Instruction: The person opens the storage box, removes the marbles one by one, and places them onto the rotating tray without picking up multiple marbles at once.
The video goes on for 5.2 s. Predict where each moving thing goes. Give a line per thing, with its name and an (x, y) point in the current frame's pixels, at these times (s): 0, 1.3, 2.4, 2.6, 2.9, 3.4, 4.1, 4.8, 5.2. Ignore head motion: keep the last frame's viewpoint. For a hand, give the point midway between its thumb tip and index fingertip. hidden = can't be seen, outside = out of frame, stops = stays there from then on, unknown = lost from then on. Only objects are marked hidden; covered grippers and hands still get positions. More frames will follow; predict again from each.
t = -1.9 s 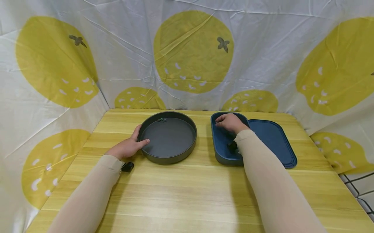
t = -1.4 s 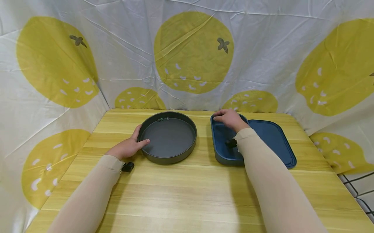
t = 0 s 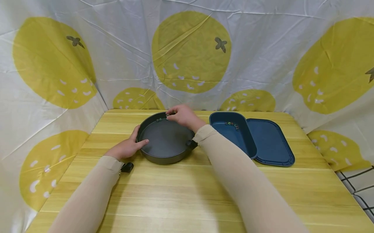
small glass marble: (167, 116) (164, 129) hidden hidden hidden hidden hidden hidden hidden
small glass marble: hidden hidden hidden hidden (221, 125) (218, 123) (202, 112) (178, 114) (173, 123)
right hand: (170, 116) (221, 113) (230, 125) (227, 127) (225, 127) (221, 125) (206, 112) (181, 114) (176, 117)

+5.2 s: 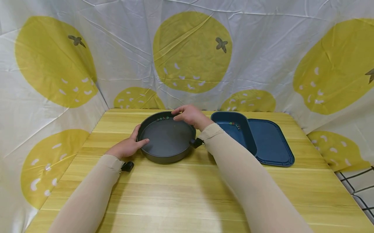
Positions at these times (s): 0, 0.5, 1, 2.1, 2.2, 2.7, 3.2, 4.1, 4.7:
blue storage box: (233, 137) (233, 137) (233, 137) (232, 137) (231, 137) (227, 138) stops
small glass marble: (174, 122) (168, 133) (168, 133) hidden hidden hidden hidden hidden hidden
left hand: (147, 132) (147, 132) (148, 132) (183, 124) (188, 125) (213, 124) (229, 114) (238, 124) (236, 130)
right hand: (176, 116) (191, 107) (240, 112) (249, 137) (248, 137) (244, 138) stops

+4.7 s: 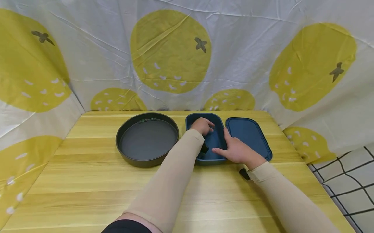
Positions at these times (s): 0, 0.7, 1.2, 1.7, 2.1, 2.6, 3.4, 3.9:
small glass marble: hidden hidden hidden hidden (215, 133) (216, 132) (179, 111) (155, 117)
left hand: (218, 129) (217, 128) (218, 128) (218, 128) (221, 133) (221, 132) (183, 113) (160, 119)

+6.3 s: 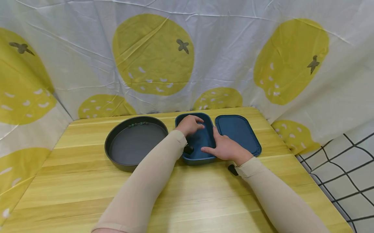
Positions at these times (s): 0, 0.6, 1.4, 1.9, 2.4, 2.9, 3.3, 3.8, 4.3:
left hand: (209, 124) (207, 127) (203, 124) (205, 122) (204, 126) (206, 130) (209, 132) (209, 132) (212, 135)

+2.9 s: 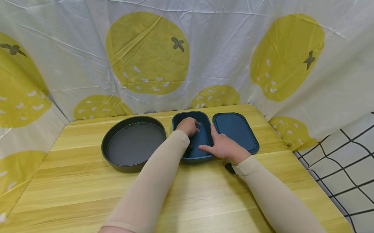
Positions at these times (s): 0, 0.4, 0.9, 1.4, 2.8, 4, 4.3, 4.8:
small glass marble: hidden hidden (202, 132) (204, 133) (180, 113) (140, 125) hidden hidden
left hand: (203, 128) (206, 130) (207, 131) (209, 134) (184, 113) (143, 126) (147, 121) (184, 111)

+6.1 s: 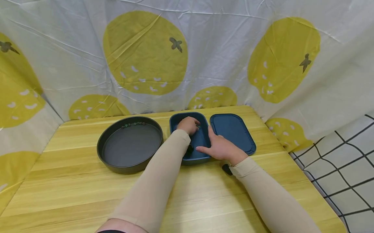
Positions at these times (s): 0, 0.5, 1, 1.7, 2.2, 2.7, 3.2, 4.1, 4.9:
small glass marble: hidden hidden (201, 132) (201, 126) (182, 113) (147, 116) (137, 123) hidden hidden
left hand: (203, 127) (204, 130) (205, 132) (206, 127) (186, 114) (151, 116) (141, 122) (175, 112) (201, 123)

